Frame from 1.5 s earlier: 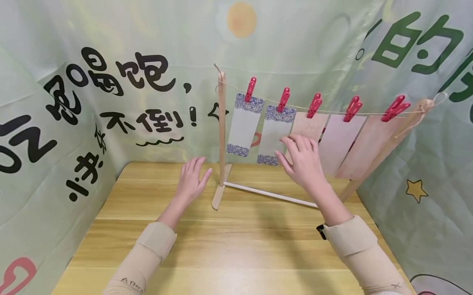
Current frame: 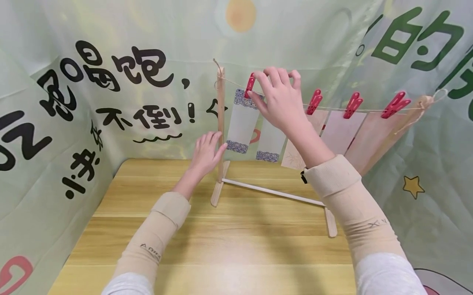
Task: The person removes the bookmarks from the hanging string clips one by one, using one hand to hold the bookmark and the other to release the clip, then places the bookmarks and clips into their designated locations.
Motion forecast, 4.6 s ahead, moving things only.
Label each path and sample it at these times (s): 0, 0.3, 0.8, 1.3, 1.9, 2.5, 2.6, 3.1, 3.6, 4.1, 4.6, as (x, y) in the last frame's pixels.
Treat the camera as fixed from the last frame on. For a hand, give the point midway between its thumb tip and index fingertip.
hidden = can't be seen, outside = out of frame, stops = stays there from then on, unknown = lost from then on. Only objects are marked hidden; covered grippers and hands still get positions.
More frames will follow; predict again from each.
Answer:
white bookmark with blue patterned ends: (242, 122) (242, 122) (242, 122) (242, 122) (242, 123) (241, 123) (241, 123) (240, 123) (238, 123) (233, 128) (228, 132)
red clothespin: (250, 85) (250, 85) (250, 85) (250, 85) (250, 87) (250, 88) (251, 88) (252, 87) (256, 82) (259, 82) (261, 90)
left hand: (227, 138) (229, 136) (232, 135) (233, 134) (232, 134) (231, 136) (231, 136) (231, 136) (228, 137) (224, 141) (218, 146)
right hand: (257, 83) (255, 75) (254, 72) (253, 74) (253, 74) (254, 76) (254, 76) (253, 77) (260, 70) (264, 72) (264, 84)

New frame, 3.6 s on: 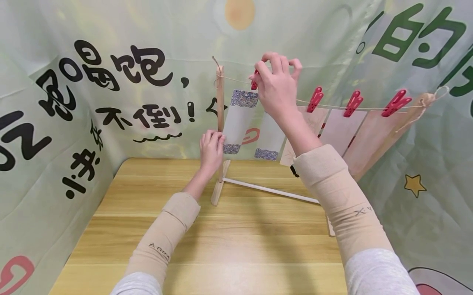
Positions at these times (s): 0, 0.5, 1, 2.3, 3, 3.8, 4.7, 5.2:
white bookmark with blue patterned ends: (238, 122) (233, 127) (228, 131) (200, 160) (180, 179) (164, 195) (153, 209) (153, 214)
red clothespin: (255, 80) (258, 81) (260, 88) (258, 149) (258, 170) (256, 190) (257, 212) hidden
left hand: (228, 136) (223, 140) (218, 146) (192, 175) (172, 191) (155, 205) (143, 217) (142, 221)
right hand: (259, 68) (263, 70) (263, 83) (257, 148) (258, 171) (257, 191) (256, 211) (257, 214)

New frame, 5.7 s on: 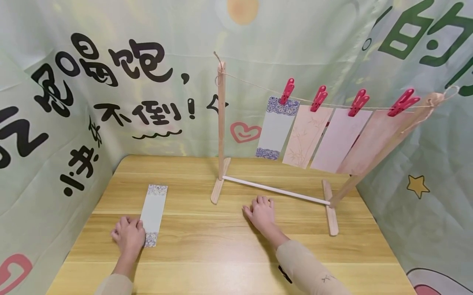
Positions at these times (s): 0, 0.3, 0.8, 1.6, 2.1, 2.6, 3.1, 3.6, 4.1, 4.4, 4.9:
left hand: (141, 223) (142, 223) (142, 222) (144, 222) (142, 222) (142, 222) (143, 219) (162, 202) (186, 191) (197, 183) (215, 174)
right hand: (253, 208) (249, 207) (246, 204) (246, 203) (246, 204) (247, 205) (250, 199) (255, 185) (261, 169) (267, 159) (280, 138)

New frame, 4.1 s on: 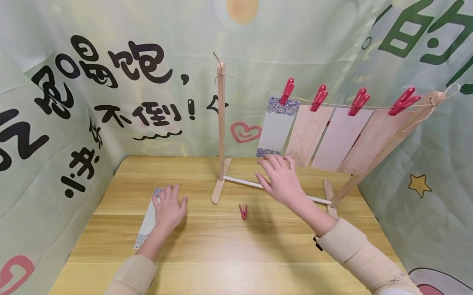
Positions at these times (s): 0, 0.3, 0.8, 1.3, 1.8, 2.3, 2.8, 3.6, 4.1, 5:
left hand: (186, 191) (198, 184) (216, 174) (232, 164) (245, 158) (253, 151) unknown
right hand: (261, 169) (267, 159) (280, 138) (291, 118) (294, 98) (294, 85) (294, 80) (292, 80) (293, 81) (291, 87)

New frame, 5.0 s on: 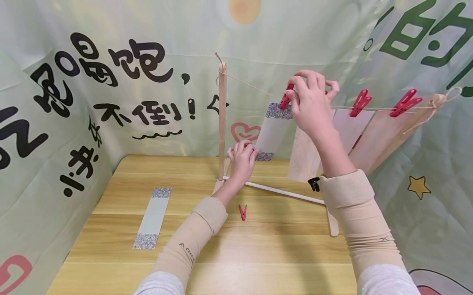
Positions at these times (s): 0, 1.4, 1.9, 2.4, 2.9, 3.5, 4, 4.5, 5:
white bookmark with blue patterned ends: (272, 132) (263, 136) (255, 145) (246, 152) (233, 160) (221, 170) (209, 178) (195, 185) (184, 193)
red clothespin: (287, 97) (300, 93) (297, 115) (287, 137) (280, 154) (275, 169) (269, 181) (266, 193) (263, 201)
left hand: (263, 151) (253, 156) (245, 162) (236, 170) (225, 177) (213, 187) (203, 196) (190, 203) (177, 210)
right hand: (293, 87) (306, 89) (300, 113) (292, 135) (282, 153) (275, 169) (270, 182) (266, 193) (263, 200)

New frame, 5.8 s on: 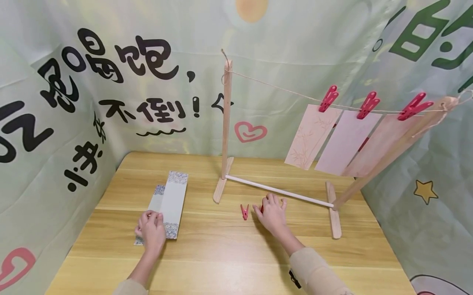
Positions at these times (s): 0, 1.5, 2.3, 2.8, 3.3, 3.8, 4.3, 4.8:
white bookmark with blue patterned ends: (173, 204) (160, 213) stops
red clothespin: (262, 209) hidden hidden hidden hidden hidden hidden (255, 215)
left hand: (164, 217) (150, 223) (149, 224) (149, 225) (149, 226) (148, 226) stops

